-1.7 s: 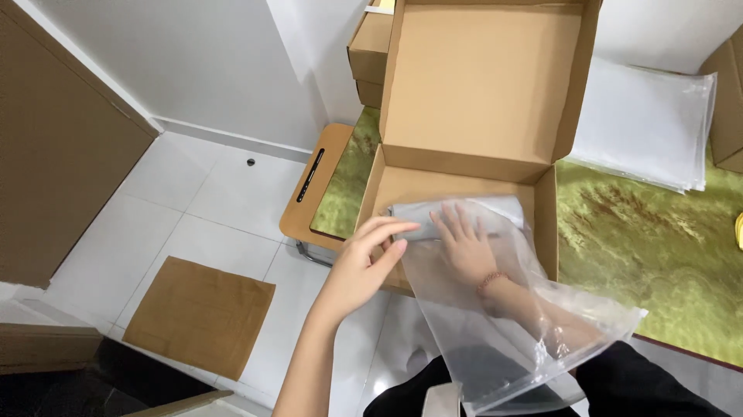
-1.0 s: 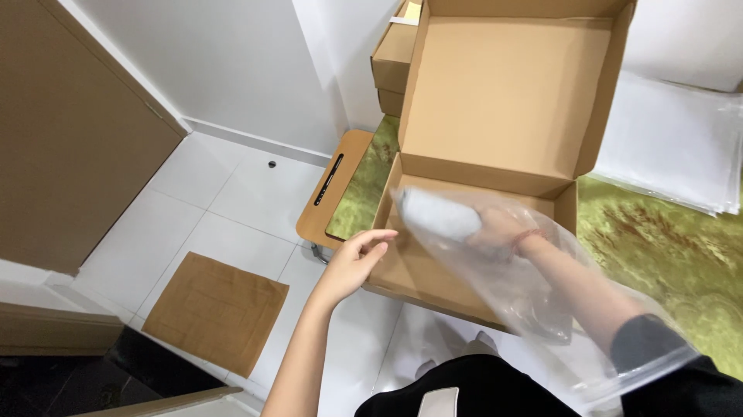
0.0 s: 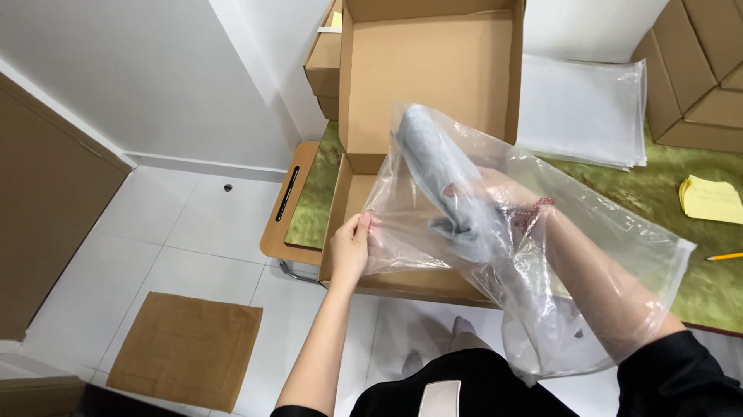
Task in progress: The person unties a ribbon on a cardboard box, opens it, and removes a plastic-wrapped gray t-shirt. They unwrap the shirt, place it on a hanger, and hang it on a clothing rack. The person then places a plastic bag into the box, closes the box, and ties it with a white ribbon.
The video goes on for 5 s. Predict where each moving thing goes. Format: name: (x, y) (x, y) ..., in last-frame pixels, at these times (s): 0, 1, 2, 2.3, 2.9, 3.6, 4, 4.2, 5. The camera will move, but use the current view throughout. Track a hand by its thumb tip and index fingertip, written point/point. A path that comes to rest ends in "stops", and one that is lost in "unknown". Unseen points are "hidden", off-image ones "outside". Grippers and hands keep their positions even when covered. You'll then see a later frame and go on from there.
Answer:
light gray t-shirt: (450, 185) (548, 163) (643, 203) (671, 256) outside outside outside outside outside
clear plastic bag: (528, 243) (416, 195) (424, 207) (431, 216) stops
left hand: (368, 215)/(375, 222) (295, 225)/(310, 234) (341, 224)/(306, 211) (445, 246)/(428, 215) outside outside (742, 383)/outside outside outside
right hand: (445, 190)/(446, 181) (554, 189)/(582, 174) (638, 243)/(668, 231) (674, 258)/(670, 252) outside outside outside outside outside

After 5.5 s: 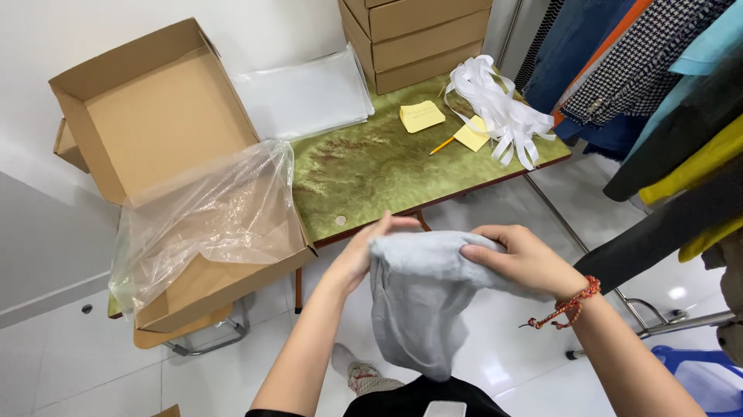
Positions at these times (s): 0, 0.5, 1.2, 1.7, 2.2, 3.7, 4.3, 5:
light gray t-shirt: (427, 284) (499, 284) (430, 257) (479, 270) (519, 250) outside outside outside
left hand: (389, 212)/(416, 222) (447, 259)/(454, 237) (422, 236)/(436, 241) (384, 217)/(407, 214) (459, 212)/(466, 211) outside outside outside
right hand: (465, 250)/(458, 248) (496, 231)/(469, 239) (489, 292)/(493, 197) (516, 207)/(510, 220) (556, 201)/(548, 200) outside outside outside

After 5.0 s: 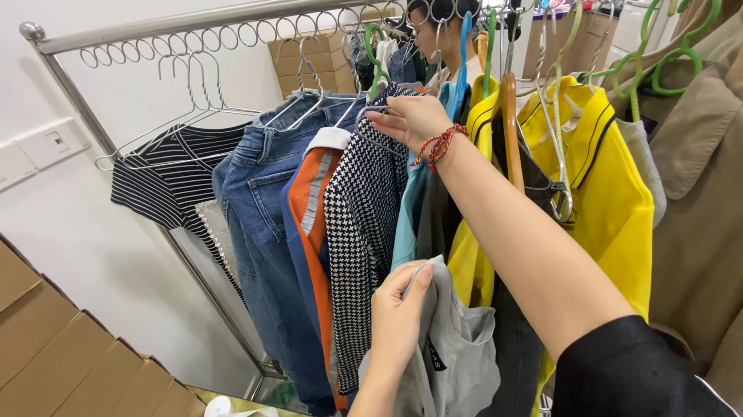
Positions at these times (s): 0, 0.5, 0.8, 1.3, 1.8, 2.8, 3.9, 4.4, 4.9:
light gray t-shirt: (447, 353) (456, 393) outside hidden hidden hidden hidden hidden outside
silver wire hanger: (389, 114) (416, 202) (557, 357) outside outside outside outside outside outside
left hand: (428, 268)/(440, 267) (429, 298)/(442, 300) outside outside unknown
right hand: (384, 98)/(389, 101) (405, 196)/(389, 187) (543, 368)/(500, 343) outside outside outside outside outside outside

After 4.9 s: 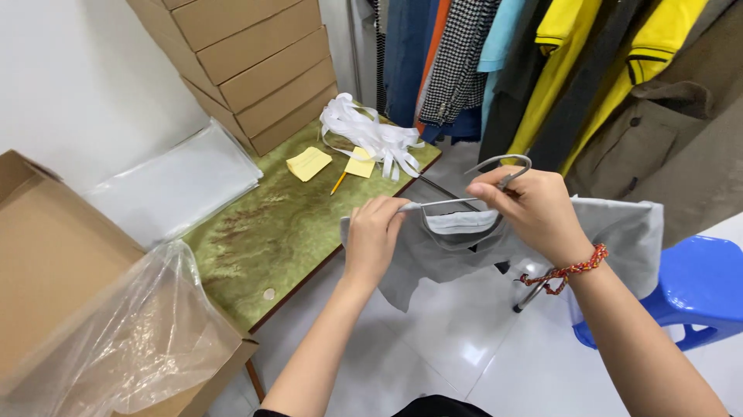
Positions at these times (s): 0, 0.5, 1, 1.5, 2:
light gray t-shirt: (476, 246) (455, 262) (518, 289) (619, 240) (637, 145)
silver wire hanger: (488, 199) (450, 202) (488, 196) (591, 153) (698, 38)
left hand: (400, 216)/(407, 207) (367, 204)/(374, 202) (413, 199)/(423, 197) (520, 168)/(529, 161) (545, 59)/(558, 50)
right hand: (473, 192)/(484, 203) (587, 257)/(595, 248) (695, 290)/(604, 294) outside/(694, 256) outside

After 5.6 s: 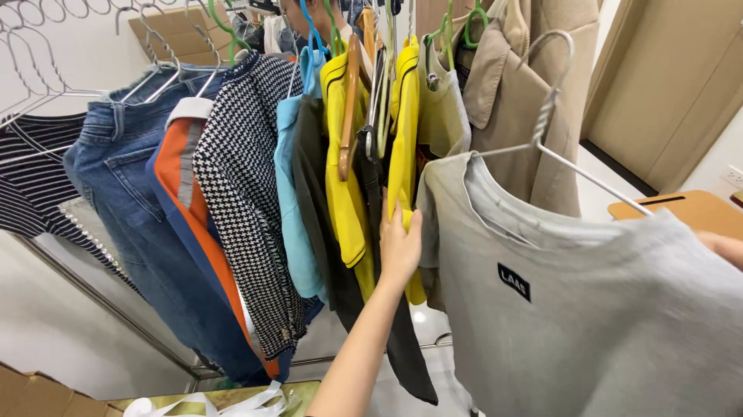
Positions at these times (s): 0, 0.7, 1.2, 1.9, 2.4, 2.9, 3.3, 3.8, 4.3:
light gray t-shirt: (569, 307) (455, 193) (446, 174) (443, 162) (417, 202) (417, 185) (432, 193) (465, 155) hidden
silver wire hanger: (537, 147) (434, 32) (431, 20) (438, 45) (438, 45) (438, 45) (438, 45) (438, 45) hidden
yellow polo shirt with black trim: (404, 156) (411, 123) (412, 120) (411, 115) (397, 114) (401, 121) (410, 123) (435, 130) hidden
gray long-sleeved sweatshirt: (443, 122) hidden hidden (464, 136) (466, 155) (470, 180) (500, 186) (495, 133) hidden
left hand: (417, 208)/(398, 195) (439, 200)/(436, 179) (441, 207)/(424, 215) (452, 192)/(423, 169) (407, 192)/(392, 176) (410, 206)/(397, 186) (427, 209)/(413, 199) (468, 228)/(452, 198) (380, 279)/(380, 274)
right hand: (710, 276)/(639, 249) (456, 112)/(441, 106) (432, 93)/(439, 97) (457, 153)/(463, 147) (473, 172)/(478, 171) (503, 216)/(505, 221) (545, 197)/(555, 191) (468, 185)/(471, 162) (369, 232)/(358, 230)

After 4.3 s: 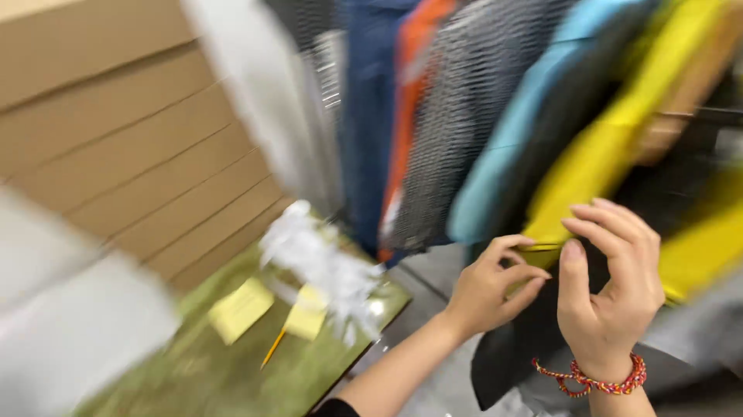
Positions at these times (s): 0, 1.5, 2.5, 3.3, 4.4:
left hand: (536, 285)/(539, 279) outside outside outside outside
right hand: (577, 238)/(564, 226) outside outside outside outside

